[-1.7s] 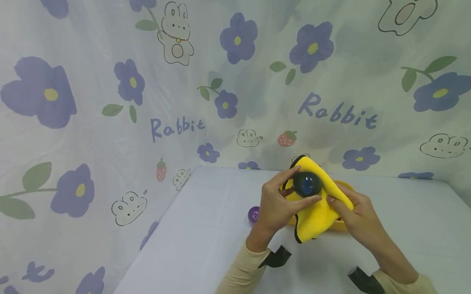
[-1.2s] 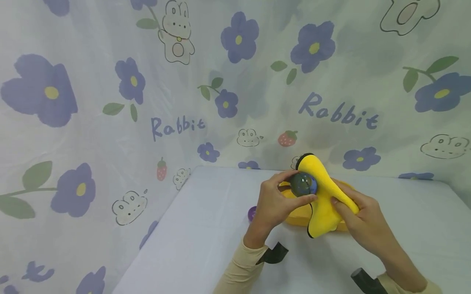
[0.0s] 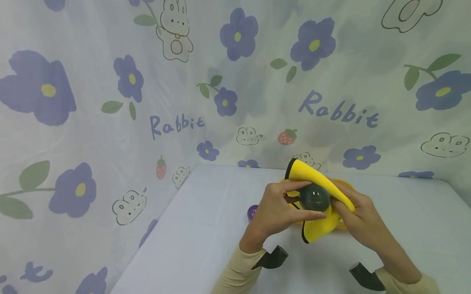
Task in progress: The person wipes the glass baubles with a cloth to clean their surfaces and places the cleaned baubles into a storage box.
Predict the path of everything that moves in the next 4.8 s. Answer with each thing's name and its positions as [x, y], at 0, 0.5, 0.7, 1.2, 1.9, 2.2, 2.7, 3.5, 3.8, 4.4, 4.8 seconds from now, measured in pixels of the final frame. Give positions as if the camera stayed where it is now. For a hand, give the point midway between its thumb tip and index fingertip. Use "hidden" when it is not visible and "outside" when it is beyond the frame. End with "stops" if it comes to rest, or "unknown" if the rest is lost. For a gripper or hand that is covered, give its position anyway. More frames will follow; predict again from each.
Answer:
blue glass bauble: [314, 198] [311, 190] [309, 187] [306, 185] [310, 194] [315, 199] [313, 189] [309, 184] [307, 185] [310, 194] [315, 199]
yellow cloth with black trim: [324, 189] [321, 203] [321, 204] [324, 200] [324, 189] [324, 188] [324, 206] [326, 201] [328, 198] [326, 188] [326, 189]
left hand: [313, 202] [308, 190] [305, 186] [303, 186] [312, 198] [314, 205] [310, 191] [307, 184] [305, 186] [311, 195] [313, 203]

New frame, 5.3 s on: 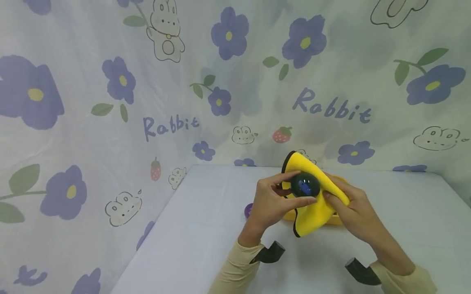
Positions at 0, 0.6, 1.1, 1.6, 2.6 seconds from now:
yellow cloth with black trim: [319, 200] [317, 198] [321, 194] [316, 187] [323, 201]
left hand: [301, 188] [295, 179] [298, 186] [303, 194] [306, 195]

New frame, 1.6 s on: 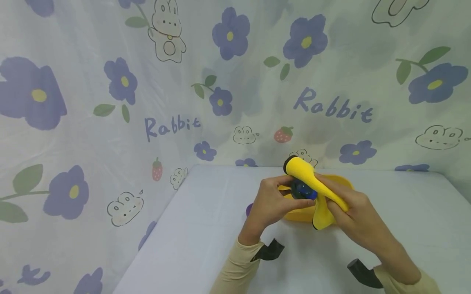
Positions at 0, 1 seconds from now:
yellow cloth with black trim: [317, 186] [325, 201]

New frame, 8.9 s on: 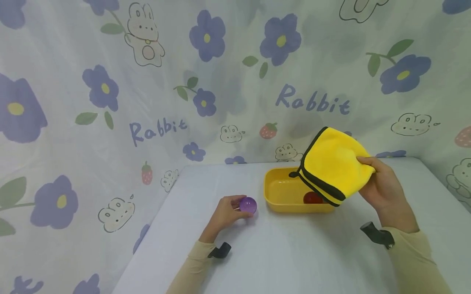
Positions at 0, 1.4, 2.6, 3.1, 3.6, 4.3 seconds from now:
purple glass bauble: [248, 207] [288, 175] [278, 179] [281, 182] [284, 185] [292, 179]
yellow cloth with black trim: hidden hidden [288, 171] [290, 172] [292, 174] [305, 182]
left hand: [242, 207] [283, 179] [282, 180] [280, 179] [287, 187] [288, 181]

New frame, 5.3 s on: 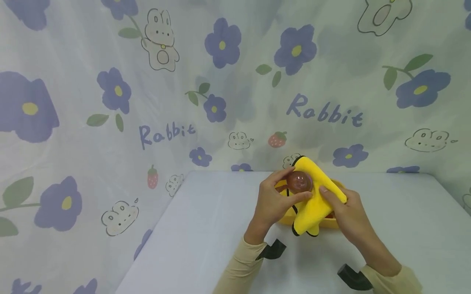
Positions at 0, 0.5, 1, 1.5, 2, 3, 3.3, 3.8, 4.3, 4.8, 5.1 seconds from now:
purple glass bauble: [300, 183] [298, 183] [297, 184] [300, 193] [307, 196] [301, 183] [300, 183] [299, 187] [304, 199] stops
yellow cloth with black trim: [316, 196] [316, 195] [316, 193] [309, 186] [319, 187] [317, 198] [319, 194] [315, 186] [311, 190] [319, 192] [320, 195]
left hand: [296, 181] [296, 183] [295, 184] [302, 196] [308, 200] [299, 182] [299, 184] [299, 190] [303, 204] [306, 207] [305, 202]

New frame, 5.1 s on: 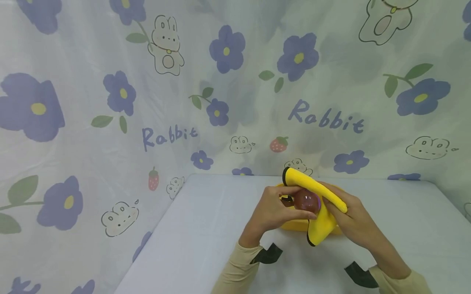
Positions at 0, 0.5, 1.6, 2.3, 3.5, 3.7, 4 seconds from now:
purple glass bauble: [307, 203] [303, 191] [300, 192] [305, 200] [295, 186] [295, 187] [297, 194]
yellow cloth with black trim: [322, 199] [318, 203] [317, 196] [321, 200] [314, 204] [315, 202] [312, 195]
left hand: [306, 206] [301, 193] [299, 194] [304, 202] [291, 183] [291, 186] [296, 194]

